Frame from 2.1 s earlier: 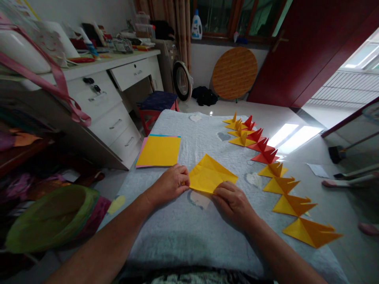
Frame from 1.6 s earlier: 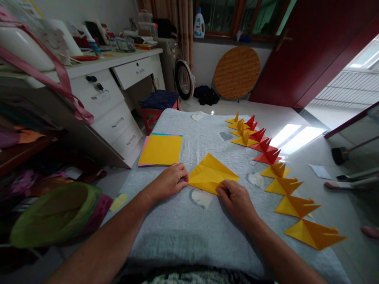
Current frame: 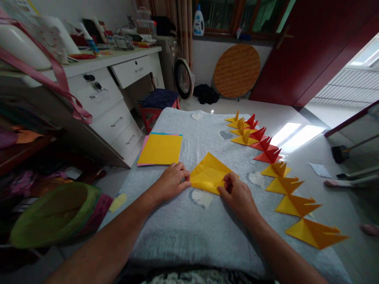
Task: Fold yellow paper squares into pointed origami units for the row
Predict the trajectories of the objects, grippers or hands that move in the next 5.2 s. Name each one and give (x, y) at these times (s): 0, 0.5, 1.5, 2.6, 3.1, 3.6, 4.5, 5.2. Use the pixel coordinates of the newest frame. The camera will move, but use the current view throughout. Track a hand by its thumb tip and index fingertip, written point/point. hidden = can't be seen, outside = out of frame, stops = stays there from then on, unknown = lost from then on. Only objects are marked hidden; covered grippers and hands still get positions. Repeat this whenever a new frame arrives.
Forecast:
left hand: (191, 183)/(188, 185) (189, 183)/(188, 185) (188, 180)/(187, 184) (187, 180)/(185, 183) (184, 179)/(183, 183) (180, 176)/(183, 179) (186, 205)/(188, 185) (190, 201)/(204, 189)
right hand: (222, 186)/(224, 183) (224, 185)/(226, 183) (223, 184)/(221, 187) (209, 198)/(198, 185) (208, 198)/(192, 185) (209, 197)/(193, 186) (208, 197)/(194, 184) (208, 195)/(203, 187)

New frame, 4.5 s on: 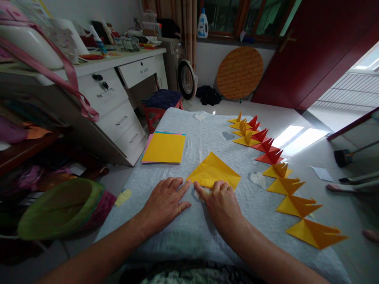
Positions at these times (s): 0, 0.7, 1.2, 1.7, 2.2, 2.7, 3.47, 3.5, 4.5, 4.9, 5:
left hand: (188, 203)/(190, 183) (192, 198)/(206, 187) (200, 203)/(207, 188) (203, 207)/(207, 189) (207, 213)/(210, 190) (204, 211)/(202, 188) (211, 189)/(219, 184) (210, 188)/(218, 187) (199, 183)/(205, 182) (197, 180)/(200, 183) (196, 179)/(199, 182)
right hand: (210, 195)/(196, 183) (210, 193)/(205, 185) (215, 198)/(207, 184) (221, 202)/(214, 188) (230, 206)/(220, 190) (244, 210)/(233, 195) (225, 190)/(222, 190) (224, 191)/(221, 189) (225, 191)/(218, 189) (222, 195)/(216, 192) (222, 195)/(216, 193)

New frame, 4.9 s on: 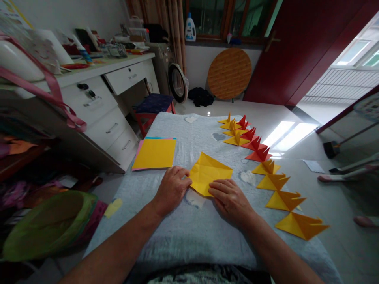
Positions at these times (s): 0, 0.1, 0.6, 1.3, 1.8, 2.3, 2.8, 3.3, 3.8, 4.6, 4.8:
right hand: (213, 196)/(207, 193) (213, 196)/(207, 195) (212, 190)/(212, 195) (217, 182)/(220, 189) (217, 180)/(221, 187) (216, 180)/(220, 187) (218, 181)/(221, 188) (219, 179)/(221, 186) (220, 180)/(221, 185) (217, 182)/(213, 184) (215, 190)/(209, 185)

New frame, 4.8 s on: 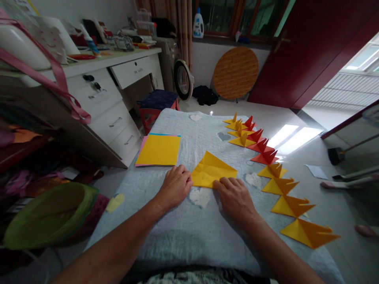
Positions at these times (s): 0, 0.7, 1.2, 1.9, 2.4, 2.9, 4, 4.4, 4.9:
left hand: (191, 180)/(190, 184) (186, 181)/(185, 183) (186, 182)/(187, 180) (188, 183)/(187, 184) (188, 182)/(187, 184) (187, 183)/(187, 184) (186, 182)/(186, 183) (184, 179)/(186, 182) (194, 182)/(190, 173)
right hand: (220, 191)/(213, 185) (208, 196)/(195, 185) (209, 196)/(194, 184) (212, 196)/(200, 183) (212, 181)/(213, 167) (218, 183)/(222, 184) stops

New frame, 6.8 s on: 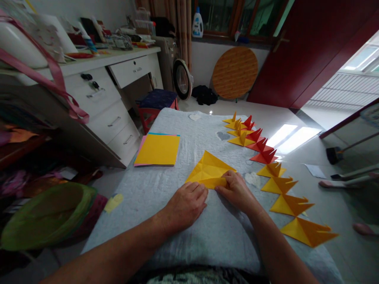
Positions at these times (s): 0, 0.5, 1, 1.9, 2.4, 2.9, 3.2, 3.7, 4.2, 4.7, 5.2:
left hand: (206, 203)/(209, 194) (207, 203)/(211, 193) (206, 205)/(209, 191) (208, 211)/(208, 189) (208, 210)/(208, 189) (210, 211)/(207, 187) (210, 211)/(208, 187) (203, 209)/(200, 188) (198, 207)/(192, 190) (195, 207)/(189, 190) (194, 198)/(196, 188)
right hand: (217, 186)/(218, 187) (218, 183)/(222, 188) (218, 184)/(222, 187) (225, 180)/(227, 187) (225, 180)/(226, 186) (224, 180)/(226, 186) (222, 181)/(220, 179) (207, 198)/(200, 185) (209, 199)/(202, 185) (241, 206)/(229, 192) (224, 185)/(228, 184)

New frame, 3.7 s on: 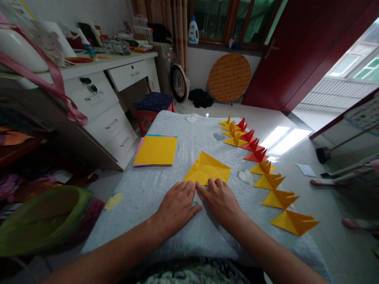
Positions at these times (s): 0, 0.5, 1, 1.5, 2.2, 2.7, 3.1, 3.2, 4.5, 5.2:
creased yellow paper square: (207, 170) (207, 169) (208, 170) (208, 170) (207, 164) (207, 163) (207, 161) (207, 161) (212, 176) (203, 175)
left hand: (200, 206)/(197, 186) (195, 204)/(190, 188) (192, 204)/(187, 188) (192, 195)/(193, 185) (192, 177)/(195, 180) (191, 175)/(191, 177) (191, 175)/(194, 173) (191, 174)/(192, 176) (198, 178)/(195, 162) (190, 181)/(199, 168)
right hand: (204, 195)/(197, 184) (206, 196)/(199, 183) (235, 202)/(224, 189) (220, 182)/(224, 181) (216, 185)/(216, 168) (224, 179)/(221, 164) (225, 179)/(222, 163) (225, 180)/(223, 162) (230, 179)/(229, 179) (219, 186)/(210, 171)

